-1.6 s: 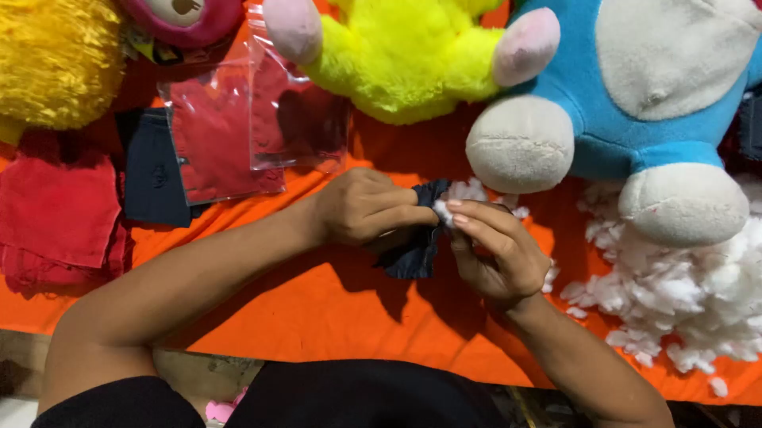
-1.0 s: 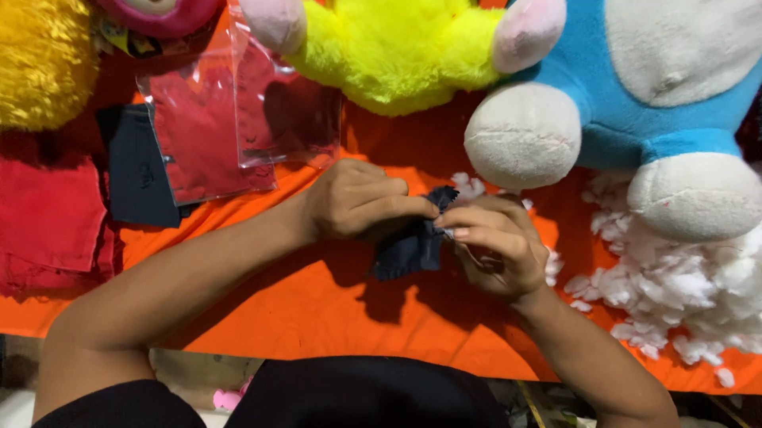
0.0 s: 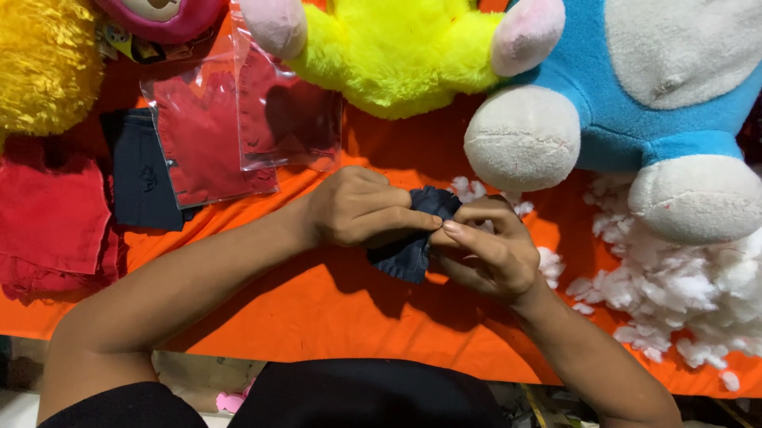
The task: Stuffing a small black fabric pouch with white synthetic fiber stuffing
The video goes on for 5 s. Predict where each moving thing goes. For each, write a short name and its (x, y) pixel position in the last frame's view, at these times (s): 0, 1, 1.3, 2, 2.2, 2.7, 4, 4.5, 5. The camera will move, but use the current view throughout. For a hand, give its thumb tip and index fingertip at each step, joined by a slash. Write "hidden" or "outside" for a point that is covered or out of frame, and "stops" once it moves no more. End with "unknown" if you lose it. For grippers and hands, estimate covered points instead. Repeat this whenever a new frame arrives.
small black fabric pouch: (416, 238) (424, 233) (424, 228) (424, 247) (423, 243) (424, 250) (423, 243) (409, 192) (398, 227)
white fiber stuffing tuft: (469, 189) (469, 189) (469, 189) (469, 189) (469, 189) (469, 189) (469, 189) (460, 213) (450, 236)
left hand: (411, 214)/(443, 218) (414, 219)/(443, 214) (408, 228)/(441, 202) (424, 242)/(448, 224) (421, 241)/(447, 214) (428, 247)/(452, 230) (424, 235)/(445, 220) (387, 182)/(414, 154) (397, 218)/(405, 207)
right hand: (438, 239)/(446, 224) (441, 226)/(442, 239) (440, 231)/(440, 234) (418, 241)/(438, 244) (415, 241)/(437, 250) (418, 235)/(435, 241) (426, 224)/(421, 231) (422, 224)/(436, 185) (452, 206)/(442, 199)

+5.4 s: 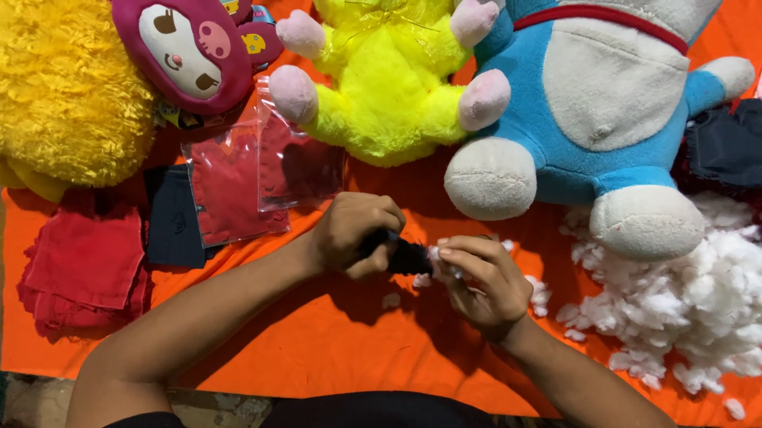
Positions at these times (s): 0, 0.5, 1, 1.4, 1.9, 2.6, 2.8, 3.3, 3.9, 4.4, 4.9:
small black fabric pouch: (405, 254) (408, 253) (408, 257) (422, 268) (424, 267) (423, 257) (424, 254) (410, 236) (429, 248) (413, 242) (409, 239)
white fiber stuffing tuft: (441, 262) (444, 244) (458, 259) (432, 249) (441, 237) (436, 232) hidden hidden hidden (466, 261) (482, 250)
left hand: (390, 253)/(398, 235) (377, 265)/(395, 233) (387, 256)/(391, 237) (410, 272)/(425, 249) (414, 265)/(433, 250) (405, 248)/(426, 242) (405, 259)/(425, 237) (403, 235)/(402, 220) (397, 250)/(411, 221) (404, 215)/(376, 231) (407, 213)/(382, 218)
right hand: (437, 261)/(439, 251) (445, 247)/(448, 242) (452, 268)/(468, 278) (433, 257)/(432, 260) (439, 249)/(442, 243) (449, 240)/(453, 239) (469, 240)/(470, 242) (446, 253)/(441, 231) (461, 244)/(464, 247) (446, 252)/(442, 240) (458, 226)/(459, 228)

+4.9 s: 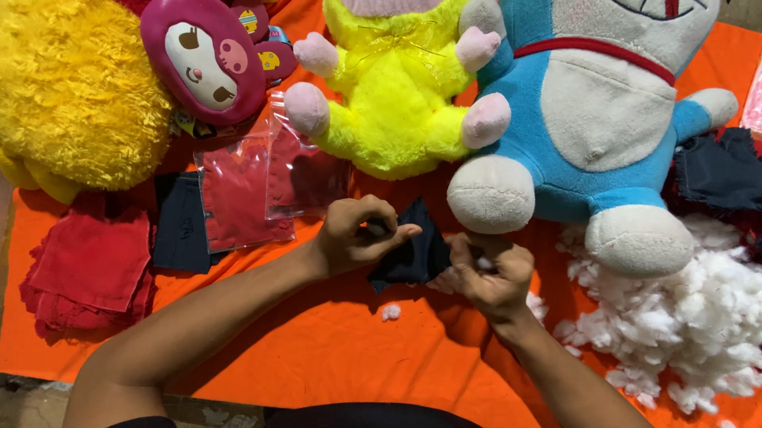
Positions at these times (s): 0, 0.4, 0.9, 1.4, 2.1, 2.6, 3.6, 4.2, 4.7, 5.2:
small black fabric pouch: (413, 251) (412, 252) (412, 248) (432, 235) (422, 241) (430, 233) (427, 234) (430, 229) (429, 226) (439, 230)
white fiber stuffing tuft: (483, 263) (465, 266) (461, 256) hidden hidden hidden hidden hidden hidden hidden
left hand: (412, 225)/(388, 229) (415, 234)/(393, 237) (415, 234)/(404, 242) (392, 203)/(406, 208) (418, 271)/(414, 253) (421, 261)/(425, 256) (421, 253)/(419, 246) (423, 252)/(426, 248) (420, 244)/(421, 240) (422, 253)/(418, 256)
right hand: (460, 240)/(461, 242) (435, 265)/(430, 237) (437, 257)/(436, 227) (468, 252)/(468, 254) (423, 278)/(418, 271) (429, 266)/(429, 261) (440, 252)/(433, 248) (430, 260)/(435, 248) (431, 257)/(430, 248) (431, 256)/(438, 257)

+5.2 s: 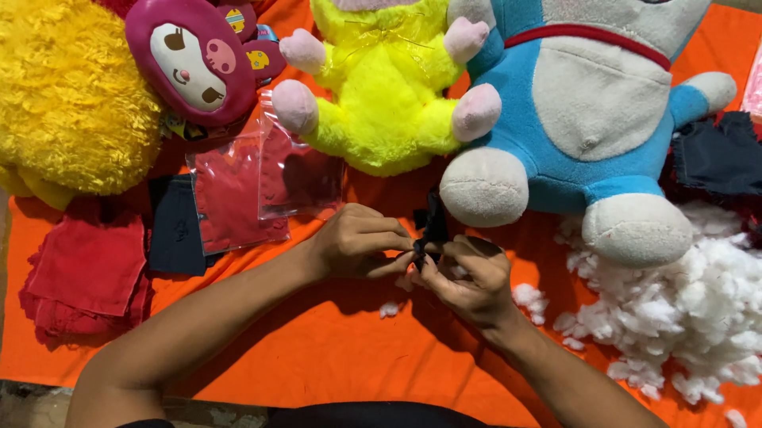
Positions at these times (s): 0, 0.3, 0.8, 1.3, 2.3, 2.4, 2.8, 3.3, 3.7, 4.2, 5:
small black fabric pouch: (432, 226) (423, 230) (420, 225) (420, 224) (425, 224) (425, 223) (429, 226) (428, 225) (420, 215) (415, 213) (425, 217)
white fiber stuffing tuft: hidden (465, 267) (454, 260) (443, 253) (426, 248) (425, 252) (422, 255) (429, 251) (424, 246) (427, 239) (426, 246)
left hand: (415, 250)/(411, 252) (414, 253)/(403, 245) (410, 252)/(409, 246) (409, 233)/(411, 233) (411, 245)/(414, 243) (413, 247)/(415, 245) (413, 249)/(418, 248) (410, 247)/(414, 243) (410, 252)/(412, 239) (414, 247)/(398, 248) (409, 246)/(408, 253)
right hand: (425, 253)/(432, 254) (436, 255)/(443, 261) (426, 250)/(435, 245) (440, 262)/(446, 238) (433, 260)/(436, 244) (424, 266)/(432, 244) (428, 254)/(436, 245) (430, 250)/(440, 247) (415, 256)/(425, 248) (427, 248)/(423, 241) (429, 247)/(441, 233)

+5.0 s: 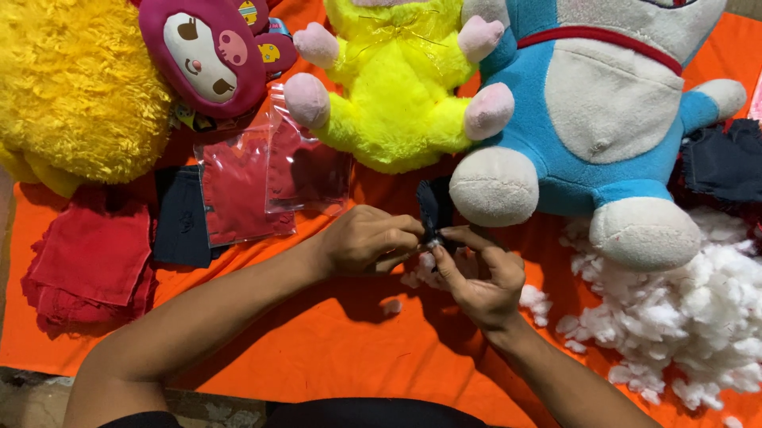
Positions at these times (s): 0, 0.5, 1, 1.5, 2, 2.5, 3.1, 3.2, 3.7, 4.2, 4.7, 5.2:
small black fabric pouch: (433, 214) (430, 240) (429, 262) (430, 250) (433, 274) (432, 282) (431, 299) (432, 296) (424, 251) (424, 249) (425, 238) (423, 238)
left hand: (417, 242)/(416, 250) (407, 274)/(417, 296) (416, 258)/(433, 222) (408, 252)/(419, 232) (421, 264)/(438, 260) (413, 267)/(440, 262) (414, 281)/(435, 288) (415, 282)/(436, 283) (417, 244)/(420, 235) (413, 264)/(425, 234) (421, 249)/(429, 226) (417, 234)/(431, 219)
right hand: (436, 244)/(449, 230) (442, 256)/(435, 242) (434, 262)/(435, 256) (439, 249)/(436, 230) (420, 266)/(425, 236) (423, 267)/(432, 252) (416, 273)/(420, 259) (420, 270)/(421, 257) (452, 274)/(462, 254) (457, 258)/(472, 238) (463, 242)/(465, 236) (461, 247)/(465, 244)

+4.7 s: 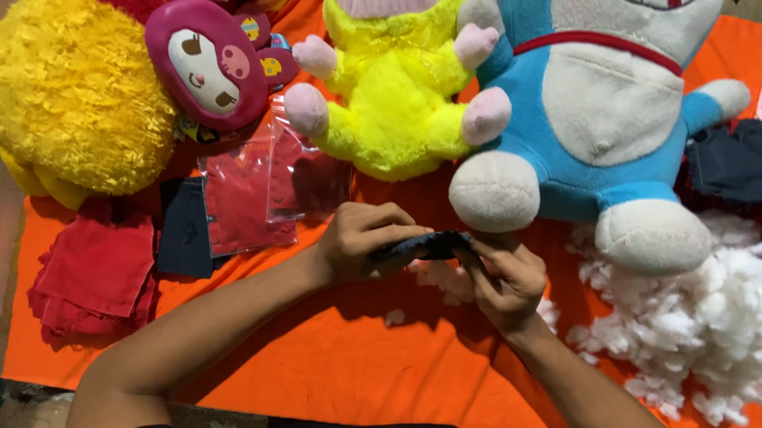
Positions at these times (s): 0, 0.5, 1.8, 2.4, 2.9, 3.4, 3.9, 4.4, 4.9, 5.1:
small black fabric pouch: (426, 245) (424, 245) (427, 265) (427, 268) (431, 264) (432, 269) (453, 251) (449, 245) stops
left hand: (421, 256)/(429, 233) (416, 241)/(431, 226) (419, 256)/(440, 240) (423, 252)/(440, 233) (418, 244)/(440, 226) (426, 255)/(442, 232) (415, 239)/(425, 238) (412, 228)/(410, 237) (419, 234)/(431, 228) (411, 232)/(427, 229)
right hand: (465, 249)/(468, 243) (464, 255)/(467, 251) (422, 283)/(426, 273) (410, 284)/(412, 264) (429, 281)/(434, 268) (413, 278)/(418, 262) (422, 288)/(422, 273) (435, 285)/(436, 275) (431, 268)/(432, 264) (424, 283)/(430, 260)

